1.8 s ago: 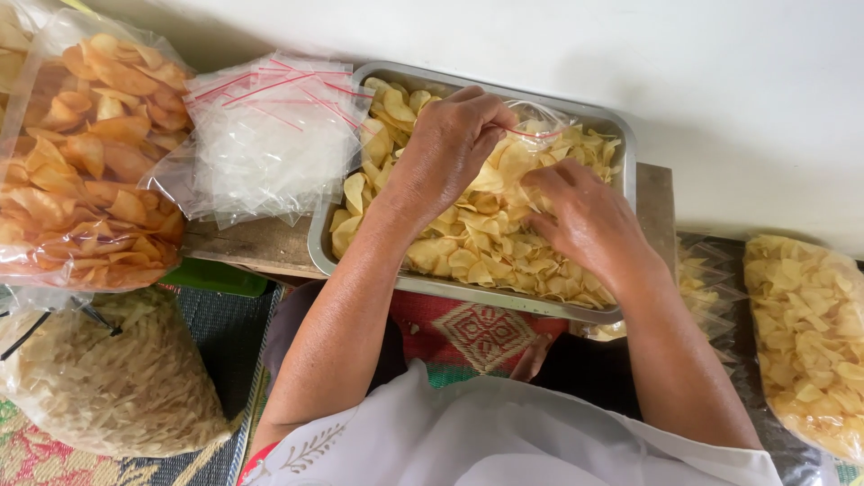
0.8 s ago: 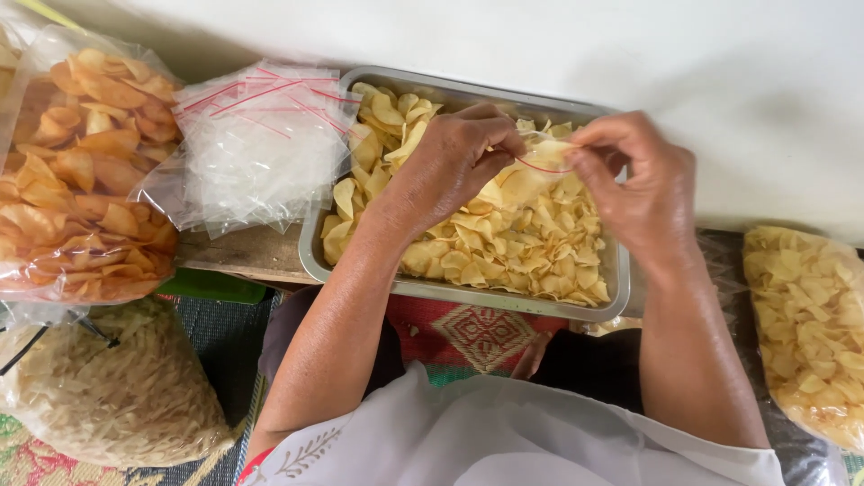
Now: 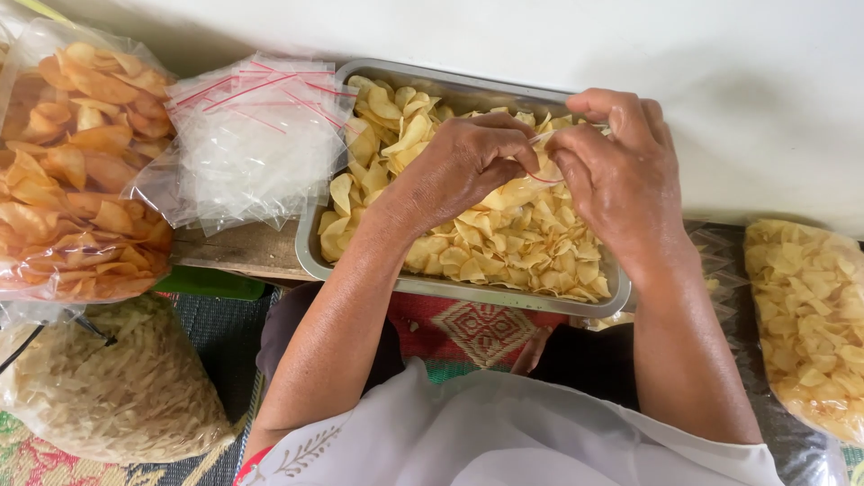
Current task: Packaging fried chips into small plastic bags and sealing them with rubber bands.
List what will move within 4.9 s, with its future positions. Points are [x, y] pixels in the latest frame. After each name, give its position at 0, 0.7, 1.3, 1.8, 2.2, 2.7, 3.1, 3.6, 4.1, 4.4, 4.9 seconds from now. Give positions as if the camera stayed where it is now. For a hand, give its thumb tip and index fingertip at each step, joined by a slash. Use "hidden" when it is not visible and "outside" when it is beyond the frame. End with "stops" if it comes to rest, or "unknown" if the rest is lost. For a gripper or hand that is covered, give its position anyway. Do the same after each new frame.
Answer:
small clear zip bag with red seal: [521, 181] [522, 148] [519, 151] [519, 171] [522, 182] [528, 178] [537, 167] [538, 183] [541, 186] [540, 181] [540, 191]
left hand: [525, 175]/[529, 173] [501, 128]/[507, 127] [492, 135]/[506, 135] [515, 159]/[520, 157] [525, 170]/[528, 172] [526, 151]/[534, 144] [547, 201]/[551, 96] [533, 186]/[548, 155] [532, 145]/[552, 143] [528, 137]/[548, 120] [525, 142]/[547, 119]
right hand: [559, 149]/[560, 150] [554, 209]/[561, 186] [543, 216]/[546, 201] [558, 161]/[560, 145] [569, 169]/[565, 152] [576, 177]/[576, 170] [578, 159]/[590, 153] [596, 167]/[601, 155] [595, 160]/[606, 148] [580, 159]/[576, 111] [565, 152]/[555, 133]

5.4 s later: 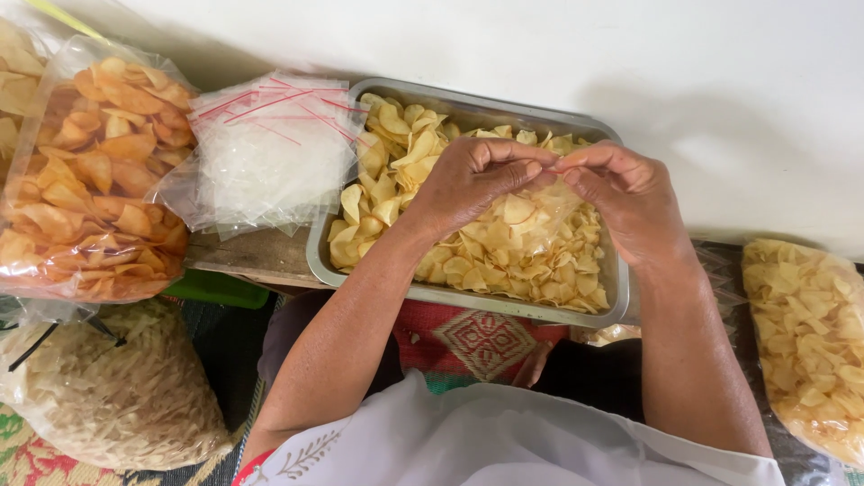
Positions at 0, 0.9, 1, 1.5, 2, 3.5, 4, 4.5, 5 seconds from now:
small clear zip bag with red seal: [540, 211] [539, 207] [539, 204] [545, 190] [567, 191] [582, 383] [613, 382] [634, 354] hidden
left hand: [536, 171]/[549, 153] [531, 166]/[541, 157] [529, 166]/[539, 155] [516, 149]/[525, 141] [532, 155]/[535, 115] [495, 190]/[505, 161] [504, 230]/[514, 210] [475, 205]/[491, 205] [310, 146]/[290, 102]
right hand: [568, 176]/[562, 163] [567, 174]/[572, 166] [570, 174]/[576, 164] [582, 166]/[588, 155] [609, 185]/[609, 173] [610, 405]/[611, 398] [622, 392]/[636, 383] [677, 329]/[680, 317] [675, 205]/[667, 187]

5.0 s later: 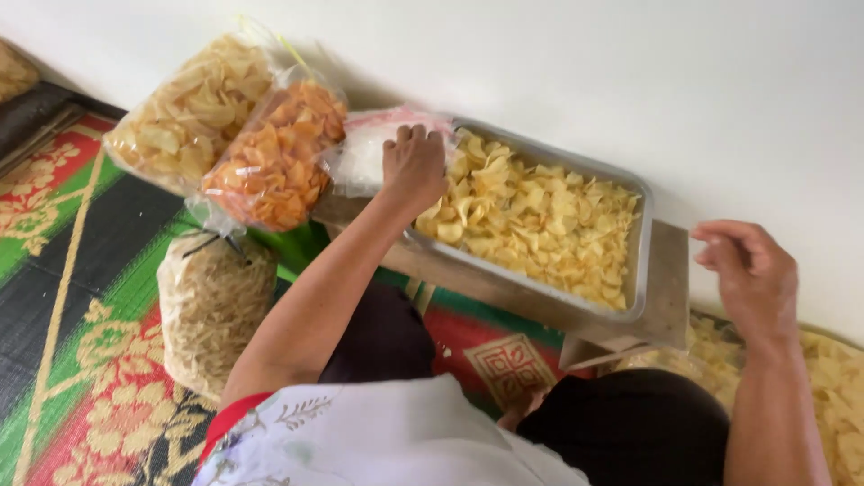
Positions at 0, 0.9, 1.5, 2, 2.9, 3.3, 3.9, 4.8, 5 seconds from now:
small clear zip bag with red seal: [391, 151] [526, 93] [554, 178] [549, 193] [525, 189] [541, 194] [524, 182] [566, 162] [558, 168]
left hand: [434, 180]/[428, 151] [502, 122]/[521, 109] [548, 158]/[539, 124] [525, 168]/[524, 163] [545, 206]/[530, 213] [540, 212]/[526, 222] [532, 202]/[530, 225] [511, 157]/[521, 163] [504, 161]/[514, 168]
right hand: [715, 245]/[707, 231] [588, 141]/[570, 140] [574, 167]/[571, 156] [577, 171]/[574, 163] [532, 205]/[537, 184] [557, 199]/[555, 193] [542, 218]/[543, 202] [601, 184]/[588, 187] [601, 187]/[587, 192]

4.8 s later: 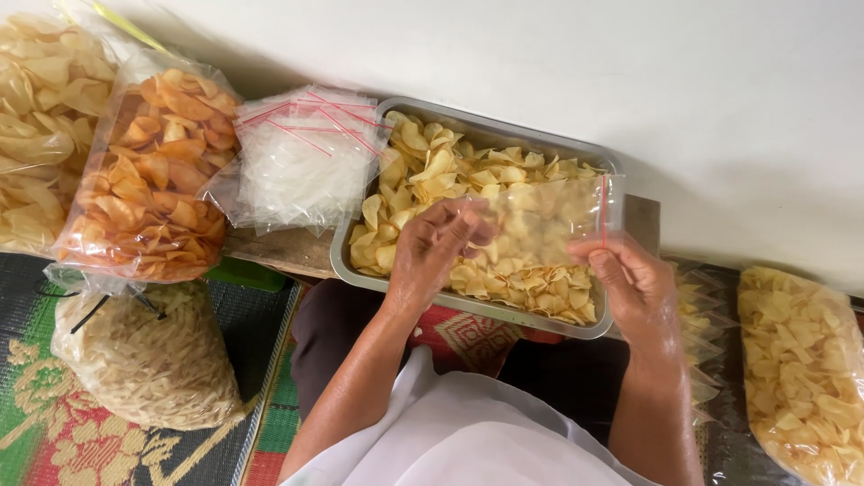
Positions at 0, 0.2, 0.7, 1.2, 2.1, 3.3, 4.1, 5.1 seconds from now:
small clear zip bag with red seal: [547, 216] [536, 219] [512, 263] [537, 319] [522, 322] [549, 303] [498, 197] [505, 209]
left hand: [474, 213]/[486, 207] [464, 210]/[476, 211] [541, 254]/[569, 203] [523, 254]/[523, 248] [520, 275]/[542, 259] [527, 302]/[551, 277] [472, 198]/[478, 191] [476, 207]/[481, 205]
right hand: [592, 250]/[574, 247] [591, 252]/[572, 252] [564, 264]/[557, 265] [575, 251]/[567, 265] [563, 295]/[534, 265] [581, 296]/[554, 274] [560, 206]/[560, 175] [570, 231]/[569, 225]

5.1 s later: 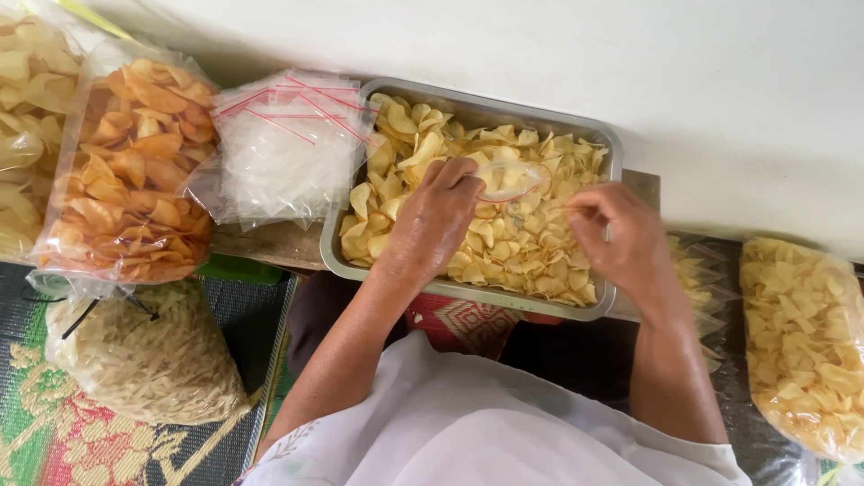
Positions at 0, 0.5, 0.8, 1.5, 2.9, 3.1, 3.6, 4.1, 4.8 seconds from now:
small clear zip bag with red seal: [502, 197] [514, 228] [512, 228] [487, 171] [505, 212] [505, 216] [468, 169] stops
left hand: [471, 196]/[476, 194] [481, 219]/[498, 209] [475, 212]/[495, 209] [464, 177]/[468, 153] [487, 203]/[497, 191] [489, 207]/[498, 191] [445, 179]/[450, 154] [441, 188]/[448, 162] [444, 188]/[451, 164]
right hand: [570, 217]/[569, 210] [539, 210]/[542, 197] [536, 208]/[531, 201] [555, 195]/[540, 189] [529, 189]/[521, 182] [533, 195]/[524, 195] [504, 208]/[494, 201] [448, 252]/[446, 229] [468, 249]/[469, 240]

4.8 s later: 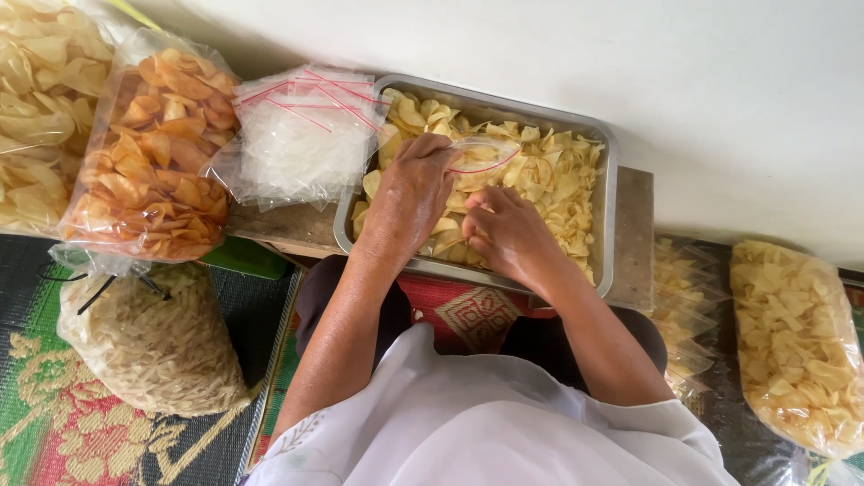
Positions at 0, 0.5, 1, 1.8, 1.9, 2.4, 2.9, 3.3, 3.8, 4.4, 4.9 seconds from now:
small clear zip bag with red seal: [479, 167] [503, 184] [502, 188] [466, 155] [466, 156] [468, 163] [492, 181] [493, 188] [490, 180] [449, 146] [468, 166]
left hand: [453, 180]/[460, 158] [476, 183]/[479, 167] [480, 193]/[481, 178] [443, 164]/[442, 142] [442, 168]/[444, 144] [449, 177]/[451, 150] [483, 187]/[481, 167] [479, 187]/[479, 171] [483, 185]/[484, 169] [426, 156]/[427, 128] [447, 174]/[455, 150]
right hand: [473, 242]/[474, 234] [553, 168]/[551, 165] [545, 175]/[551, 174] [472, 220]/[468, 215] [458, 239]/[459, 223] [482, 231]/[473, 226] [534, 156]/[527, 136] [519, 172]/[520, 173] [523, 156]/[510, 157] [489, 211]/[477, 208] [478, 233]/[472, 225]

